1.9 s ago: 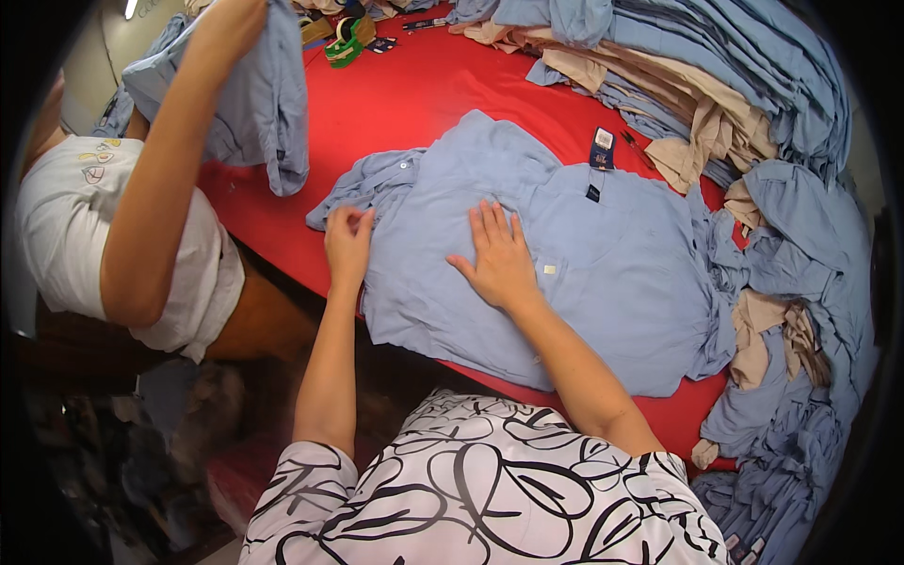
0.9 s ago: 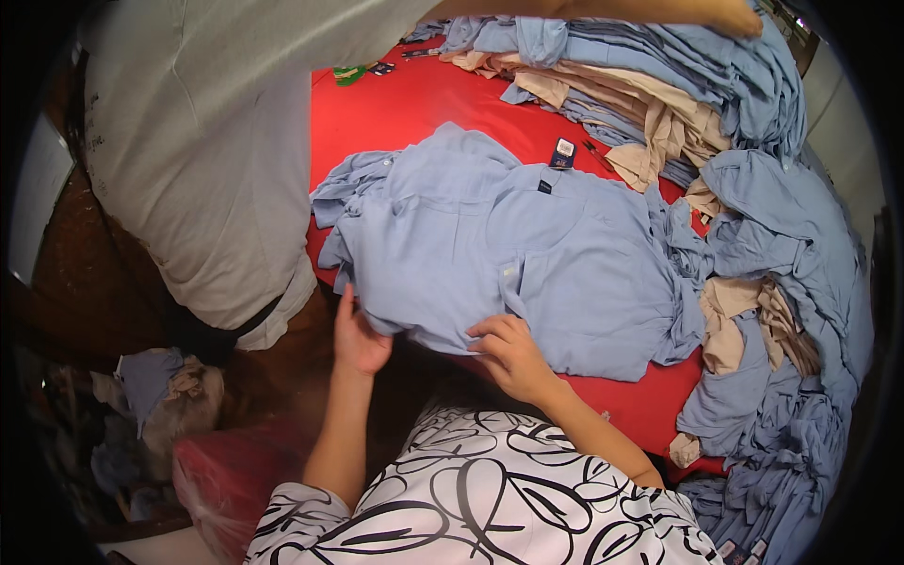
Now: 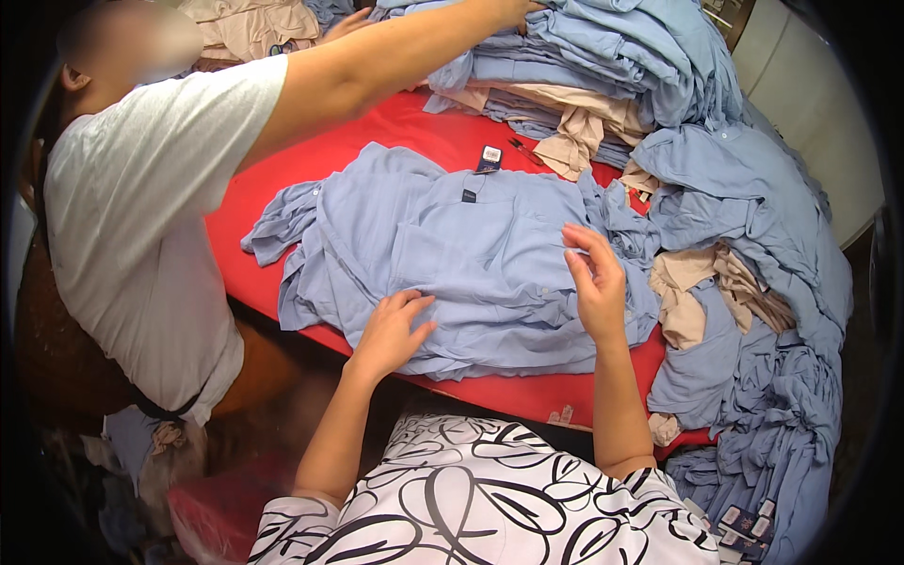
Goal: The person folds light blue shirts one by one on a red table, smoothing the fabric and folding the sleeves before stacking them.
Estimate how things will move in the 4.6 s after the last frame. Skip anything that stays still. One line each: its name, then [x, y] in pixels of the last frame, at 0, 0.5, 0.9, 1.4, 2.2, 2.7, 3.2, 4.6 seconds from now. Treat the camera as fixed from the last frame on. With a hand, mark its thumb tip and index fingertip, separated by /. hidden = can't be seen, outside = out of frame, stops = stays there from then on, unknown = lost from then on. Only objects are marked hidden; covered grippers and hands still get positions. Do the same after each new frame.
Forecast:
light blue button shirt: [473, 275] [455, 290] [460, 282] [468, 288] [489, 273] [502, 272] [485, 273] [483, 287]
left hand: [429, 328]/[430, 298] [393, 358]/[373, 321] [425, 370]/[421, 348] [417, 387]/[417, 377] [521, 322]/[522, 281] [548, 349]/[548, 277] [529, 348]/[527, 283] [517, 354]/[519, 334]
right hand: [570, 259]/[565, 239] [488, 335]/[496, 295] [582, 334]/[592, 310] [602, 314]/[610, 306] [648, 287]/[655, 281] [600, 297]/[598, 279] [641, 302]/[643, 296] [608, 349]/[601, 337]

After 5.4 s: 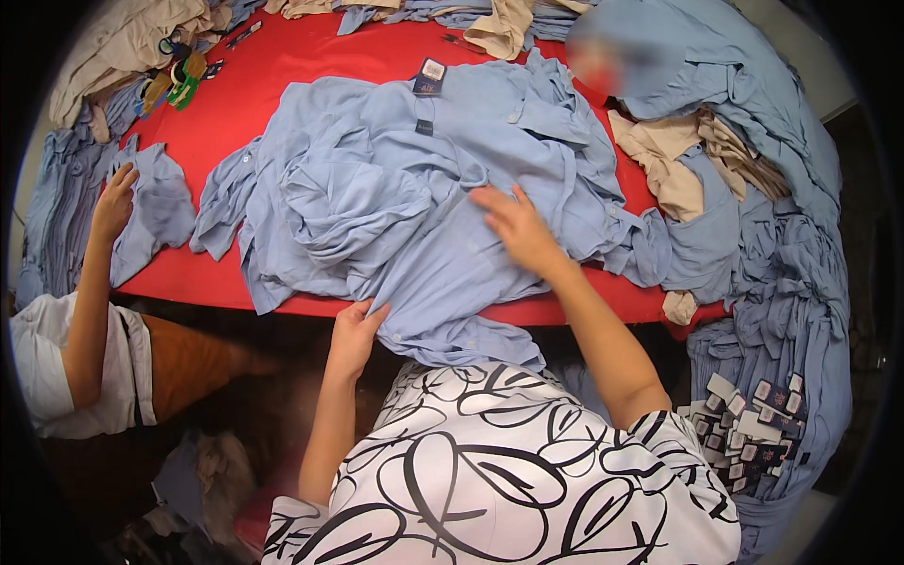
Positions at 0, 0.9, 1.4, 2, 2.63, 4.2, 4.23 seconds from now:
light blue button shirt: [424, 233] [417, 205] [419, 200] [458, 209] [720, 24] [670, 32] [670, 32]
light blue button shirt: hidden hidden hidden [442, 156] [442, 156] [398, 193] [395, 200]
left hand: [385, 308]/[393, 302] [351, 254]/[343, 237] [247, 283]/[252, 267] [91, 320]/[93, 262] unknown
right hand: [487, 219]/[476, 194] [556, 288]/[574, 248] [580, 206]/[586, 185] [787, 355]/[780, 339] unknown

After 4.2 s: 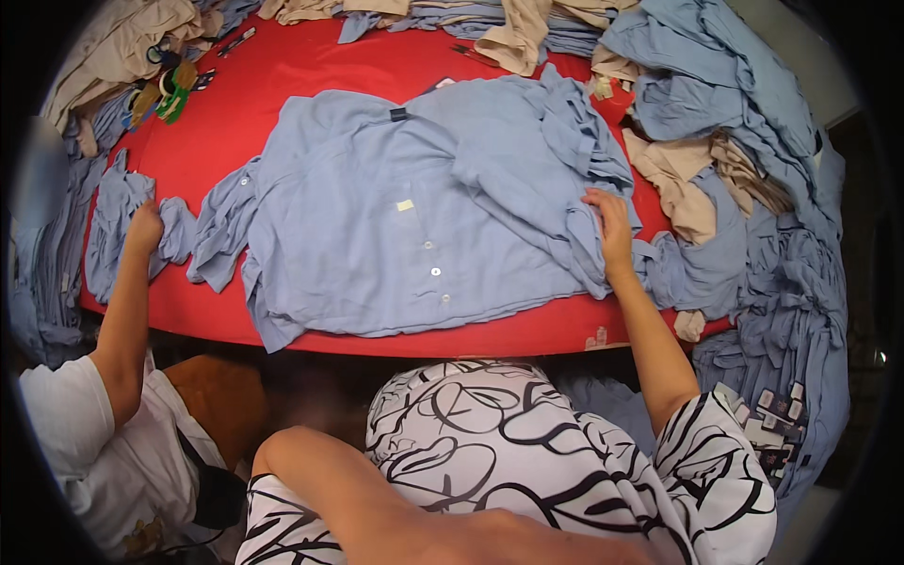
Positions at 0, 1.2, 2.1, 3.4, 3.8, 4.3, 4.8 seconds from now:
light blue button shirt: [427, 226] [424, 205] [427, 205] [413, 216] [415, 213] [419, 217] [427, 223]
left hand: outside [386, 207]/[377, 206] [390, 221]/[383, 224] [461, 283]/[456, 262] [461, 283]/[456, 261] [400, 254]/[397, 231] [280, 200]/[266, 205]
right hand: [599, 213]/[592, 201] [476, 190]/[470, 176] [451, 158]/[449, 148] [457, 184]/[463, 172] [446, 184]/[452, 173] [448, 171]/[450, 166] [353, 223]/[347, 188]

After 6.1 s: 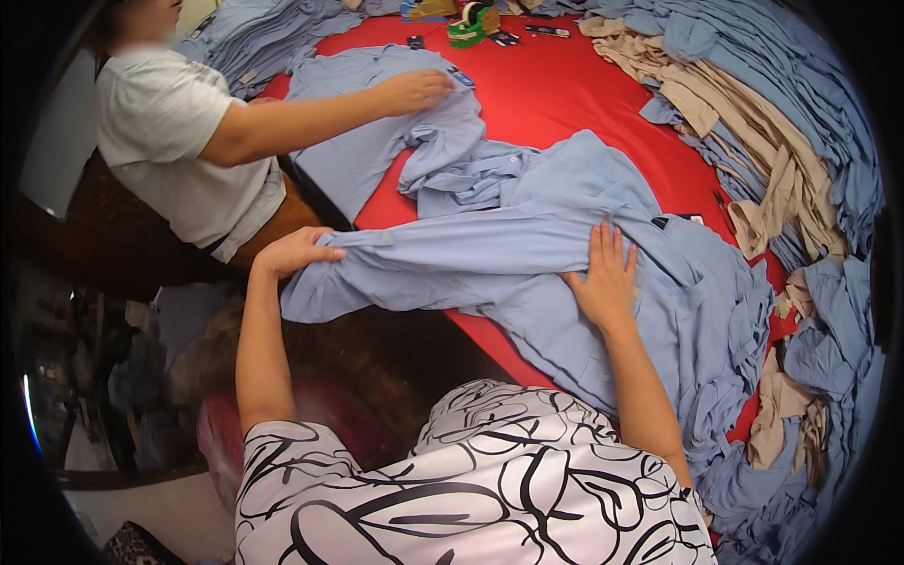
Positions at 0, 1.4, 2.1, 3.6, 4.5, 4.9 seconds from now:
light blue button shirt: [586, 282] [612, 320] [629, 328] [622, 312] [645, 335] [639, 283]
left hand: [343, 253]/[345, 249] [655, 392]/[683, 360] [700, 366]/[708, 354] [501, 287]/[487, 243] [416, 56]/[430, 48] [517, 224]/[506, 191]
right hand: [567, 273]/[602, 228] [736, 452]/[746, 443] [712, 471]/[719, 468] [682, 432]/[695, 426] [844, 427]/[854, 407] [761, 379]/[763, 367]

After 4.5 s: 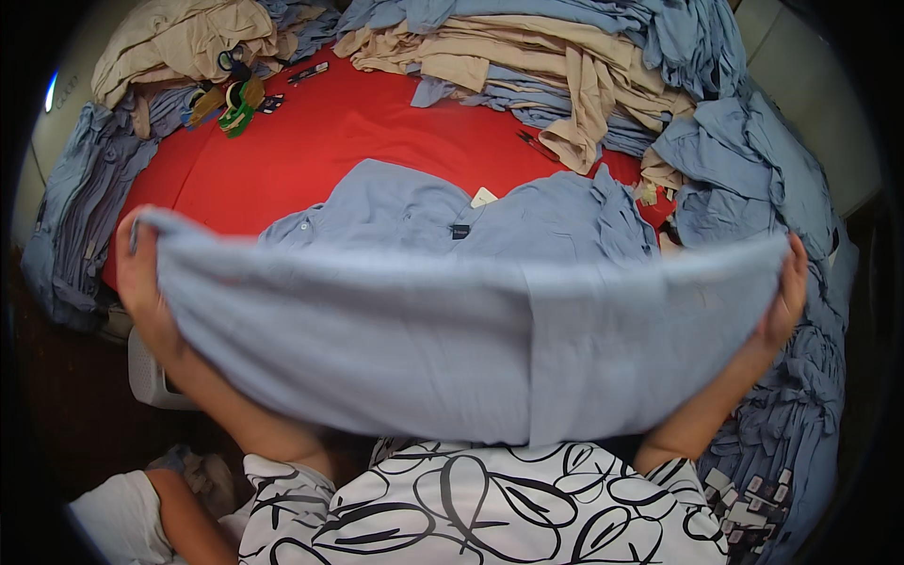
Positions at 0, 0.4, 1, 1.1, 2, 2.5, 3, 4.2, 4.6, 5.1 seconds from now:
light blue button shirt: [466, 339] [479, 267] [476, 249] [468, 263] [467, 252] [463, 244] [463, 243] [470, 253] [440, 107] [460, 252]
left hand: [156, 221]/[166, 202] [333, 287]/[313, 262] [274, 313]/[277, 319] [272, 317]/[272, 322] [418, 342]/[416, 310] [512, 244]/[502, 213] [508, 247]/[499, 217] [270, 129]/[280, 132] [184, 237]/[193, 189] [338, 315]/[319, 302]
right hand: [785, 265]/[786, 239] [658, 277]/[655, 264] [660, 311]/[661, 297] [651, 318]/[655, 308] [624, 308]/[614, 296] [493, 169]/[505, 162] [499, 163]/[504, 161] [650, 132]/[639, 134] [758, 220]/[740, 178] [638, 300]/[645, 307]

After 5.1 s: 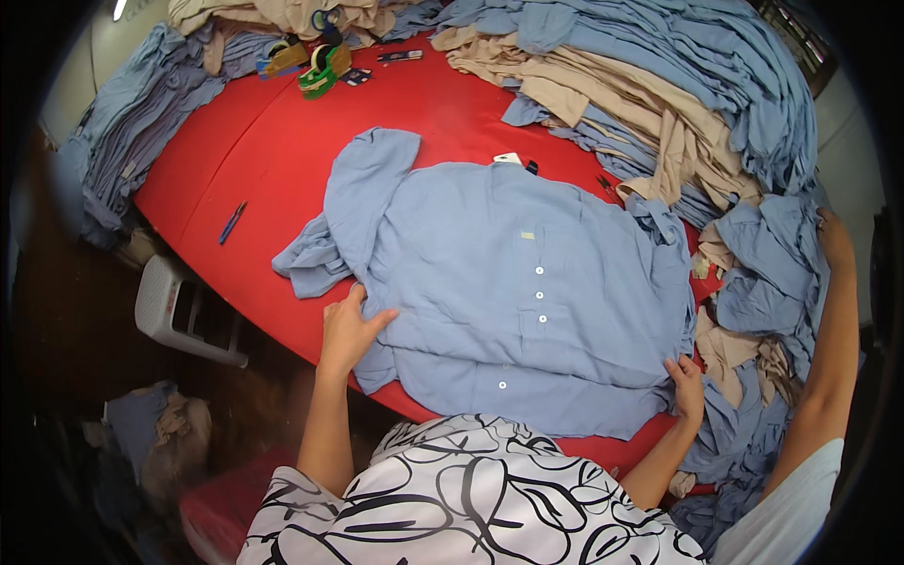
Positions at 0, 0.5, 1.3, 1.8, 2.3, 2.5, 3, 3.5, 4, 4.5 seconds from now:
light blue button shirt: [516, 275] [528, 278] [553, 388] [809, 247] [801, 290] [786, 268] stops
light blue button shirt: [501, 388] [501, 388] [501, 388] [501, 388] [501, 388] [501, 388] [501, 388] [518, 326] [513, 322] [498, 319]
left hand: [386, 310]/[367, 291] [340, 327]/[327, 320] [185, 257]/[192, 212] unknown
right hand: [667, 364]/[671, 372] [663, 385]/[665, 390] [766, 488]/[769, 458] unknown

